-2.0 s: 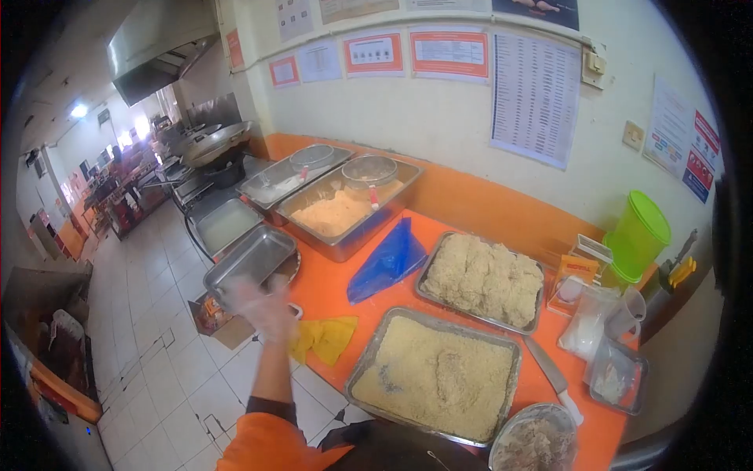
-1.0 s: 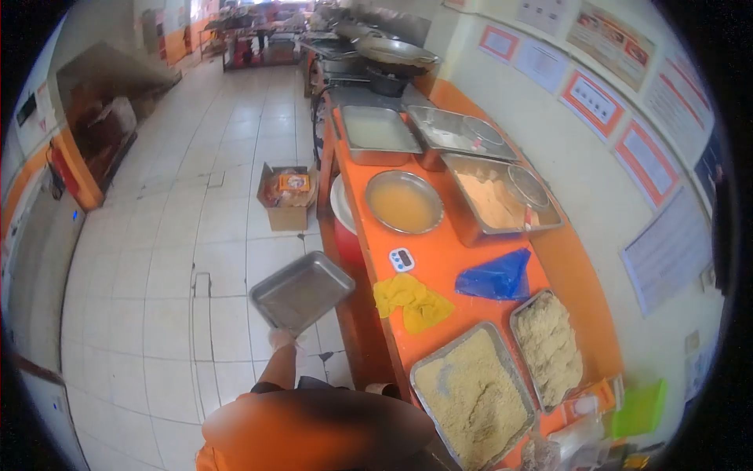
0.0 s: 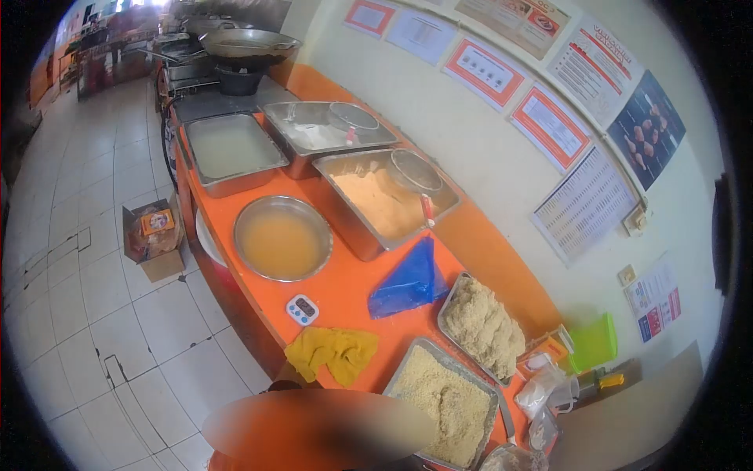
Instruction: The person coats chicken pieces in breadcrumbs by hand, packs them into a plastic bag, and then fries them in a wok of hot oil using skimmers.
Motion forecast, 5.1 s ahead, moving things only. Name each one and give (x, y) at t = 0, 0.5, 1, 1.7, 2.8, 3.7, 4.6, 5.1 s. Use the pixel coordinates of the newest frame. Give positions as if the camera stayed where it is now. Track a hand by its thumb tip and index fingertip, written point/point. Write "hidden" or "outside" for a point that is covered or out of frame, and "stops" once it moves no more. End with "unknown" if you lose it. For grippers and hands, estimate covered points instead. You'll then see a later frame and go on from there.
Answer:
empty steel tray: (266, 343) (260, 344) (298, 410) (364, 443) hidden hidden hidden hidden
chicken piece: (454, 411) (454, 411) (454, 411) (454, 411) (454, 411) (450, 400) (471, 413) (458, 405)
left hand: (315, 339)/(317, 336) (265, 379)/(263, 374) (272, 450)/(269, 438) (355, 466)/(349, 462) (420, 461)/(427, 438) (456, 399)/(468, 382) (459, 431)/(476, 398) (465, 399)/(478, 383)
right hand: (512, 459)/(519, 447) (502, 446)/(510, 432) (508, 457)/(515, 447) outside outside outside outside outside

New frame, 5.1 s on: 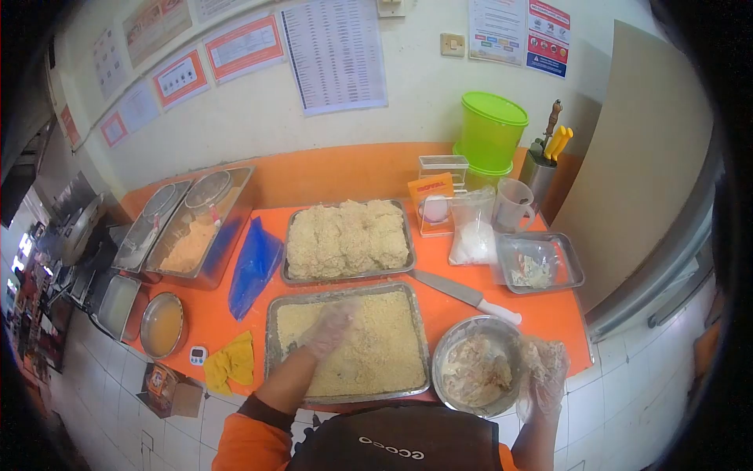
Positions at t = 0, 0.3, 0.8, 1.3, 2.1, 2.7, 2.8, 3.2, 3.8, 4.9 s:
chicken piece: (351, 333) (350, 334) (357, 336) (367, 337) (374, 329) (349, 315) (350, 318) (347, 335) (337, 348) (365, 297)
left hand: (351, 323)/(349, 301) (344, 334)/(355, 312) (344, 368)/(347, 353) (373, 342)/(379, 316) (399, 329)/(386, 298) (354, 293)/(337, 268) (365, 311)/(360, 282) (347, 351)/(351, 332) (336, 380)/(320, 367) (370, 310)/(376, 290)
right hand: (532, 352)/(539, 349) (528, 356)/(534, 353) (532, 352)/(536, 348) (531, 353)/(538, 347) (520, 350)/(527, 344) (519, 344)/(527, 340) (522, 342)/(528, 338) (524, 348)/(530, 343) (521, 343)/(525, 340) (515, 352)/(524, 348)

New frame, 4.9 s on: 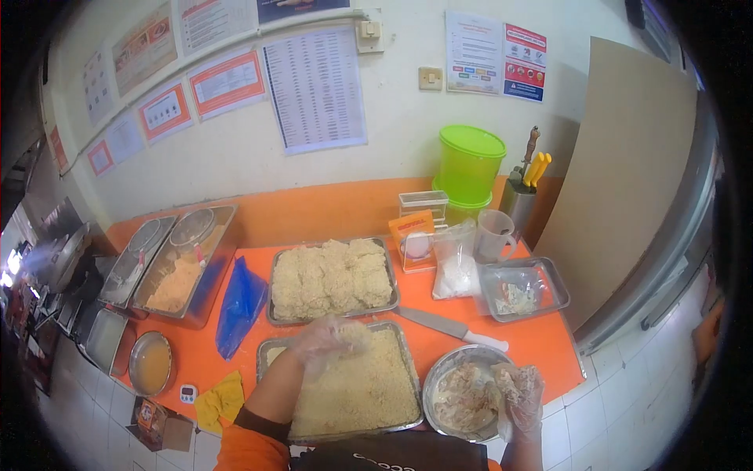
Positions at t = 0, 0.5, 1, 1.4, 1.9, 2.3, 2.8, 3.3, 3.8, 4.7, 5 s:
chicken piece: (352, 336) (345, 259) (340, 271) stops
chicken piece: hidden hidden hidden hidden (459, 395) (461, 392) (472, 402) (473, 395) (455, 390) (372, 360) (310, 378)
left hand: (357, 351)/(362, 332) (367, 236)/(348, 221) (365, 273)/(354, 250) (269, 363)/(255, 349) (282, 389)/(263, 370) (282, 390)/(261, 377) (286, 389)/(271, 387) (280, 392)/(259, 375) (282, 389)/(265, 381) (275, 382)/(265, 369) (262, 384)/(251, 373)
right hand: (503, 381)/(511, 376) (511, 391)/(515, 383) (494, 400)/(497, 400) (488, 388)/(491, 384) (468, 410)/(472, 405) (466, 396)/(471, 385) (484, 420)/(489, 411) (489, 400)/(488, 393) (453, 412)/(454, 407) (407, 359)/(403, 345) (386, 394)/(388, 392)

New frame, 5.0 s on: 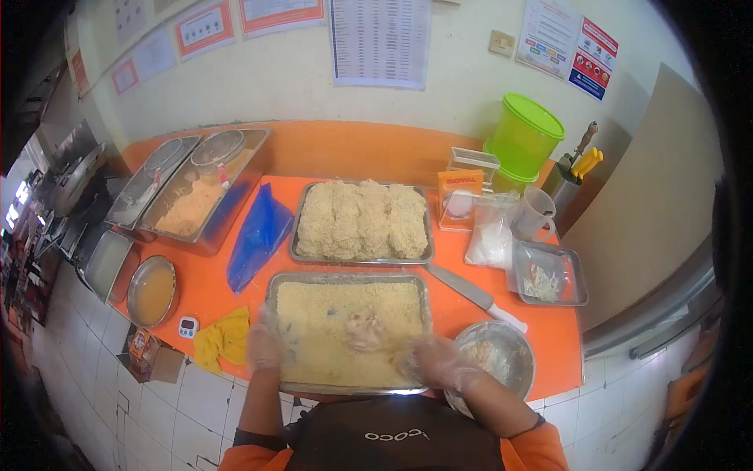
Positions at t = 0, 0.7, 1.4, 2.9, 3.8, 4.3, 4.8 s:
chicken piece: (365, 331) (365, 331) (365, 331) (330, 338) (349, 332) (356, 332) (340, 316)
left hand: (273, 326)/(263, 312) (305, 347)/(291, 321) (315, 337)/(309, 318) (346, 338)/(332, 321) (315, 361)/(315, 347) (381, 343)/(370, 314) (349, 331)/(354, 312)
right hand: (409, 356)/(410, 354) (480, 374)/(499, 344) (492, 380)/(508, 359) (498, 386)/(508, 372) stops

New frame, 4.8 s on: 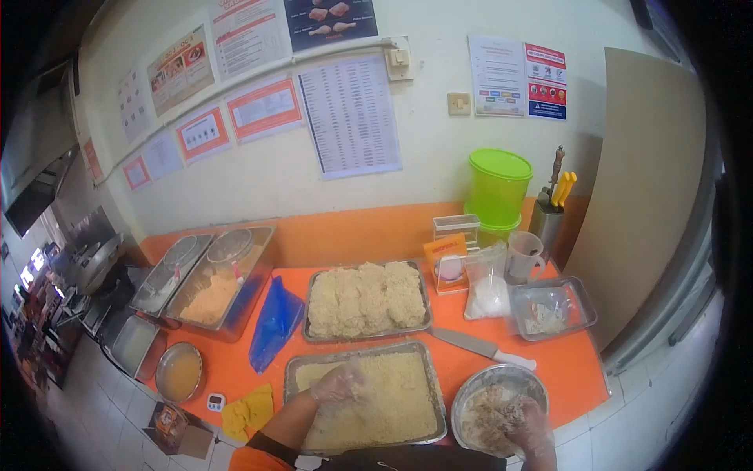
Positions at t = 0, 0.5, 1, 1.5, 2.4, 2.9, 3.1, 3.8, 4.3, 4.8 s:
steel tray of breadcrumbs: (366, 397) (366, 397) (366, 397) (366, 397) (366, 397) (366, 397) (366, 397) (387, 395) stops
chicken piece: (352, 384) (321, 287) (329, 290) stops
chicken piece: hidden hidden hidden (484, 427) (509, 419) (494, 426) (500, 419) (476, 380) (399, 393) (404, 387)
left hand: (358, 395)/(362, 379) (325, 265)/(331, 265) (341, 273)/(344, 267) (342, 296)/(332, 270) (311, 394)/(292, 375) (313, 392)/(295, 374) (314, 394)/(294, 373) (331, 395)/(310, 375) (383, 427)/(371, 391) (410, 390)/(412, 371)
right hand: (501, 422)/(507, 409) (495, 419)/(502, 405) (517, 413)/(523, 406) (489, 433)/(493, 436) (517, 413)/(513, 404) (493, 437)/(502, 430) (501, 427)/(510, 421) (477, 383)/(471, 367) (442, 408)/(447, 403) (484, 415)/(496, 390)

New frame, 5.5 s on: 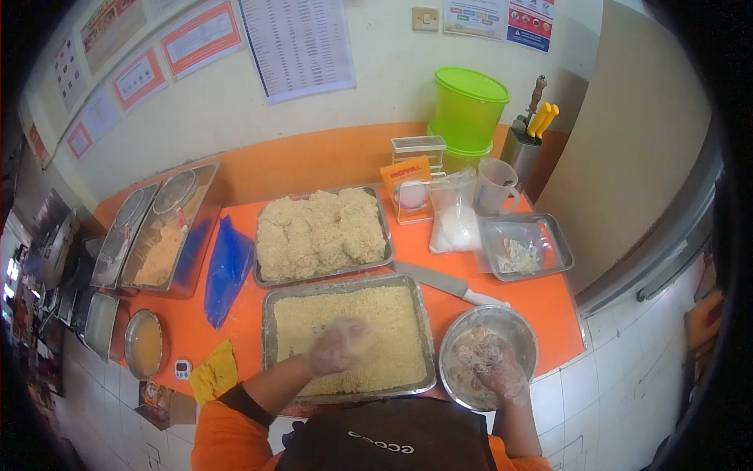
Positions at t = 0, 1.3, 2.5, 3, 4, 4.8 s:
chicken piece: (356, 340) (361, 331) (363, 327) (350, 346) (335, 333) (350, 339)
left hand: (363, 359)/(369, 330) (375, 330)/(371, 322) (345, 307)/(372, 290) (324, 363)/(320, 357) (347, 340)/(336, 307) (382, 348)/(362, 315)
right hand: (472, 364)/(481, 343) (473, 372)/(478, 354) (473, 373)/(476, 357) (477, 376)/(483, 362) (473, 377)/(476, 360) (475, 381)/(476, 364)

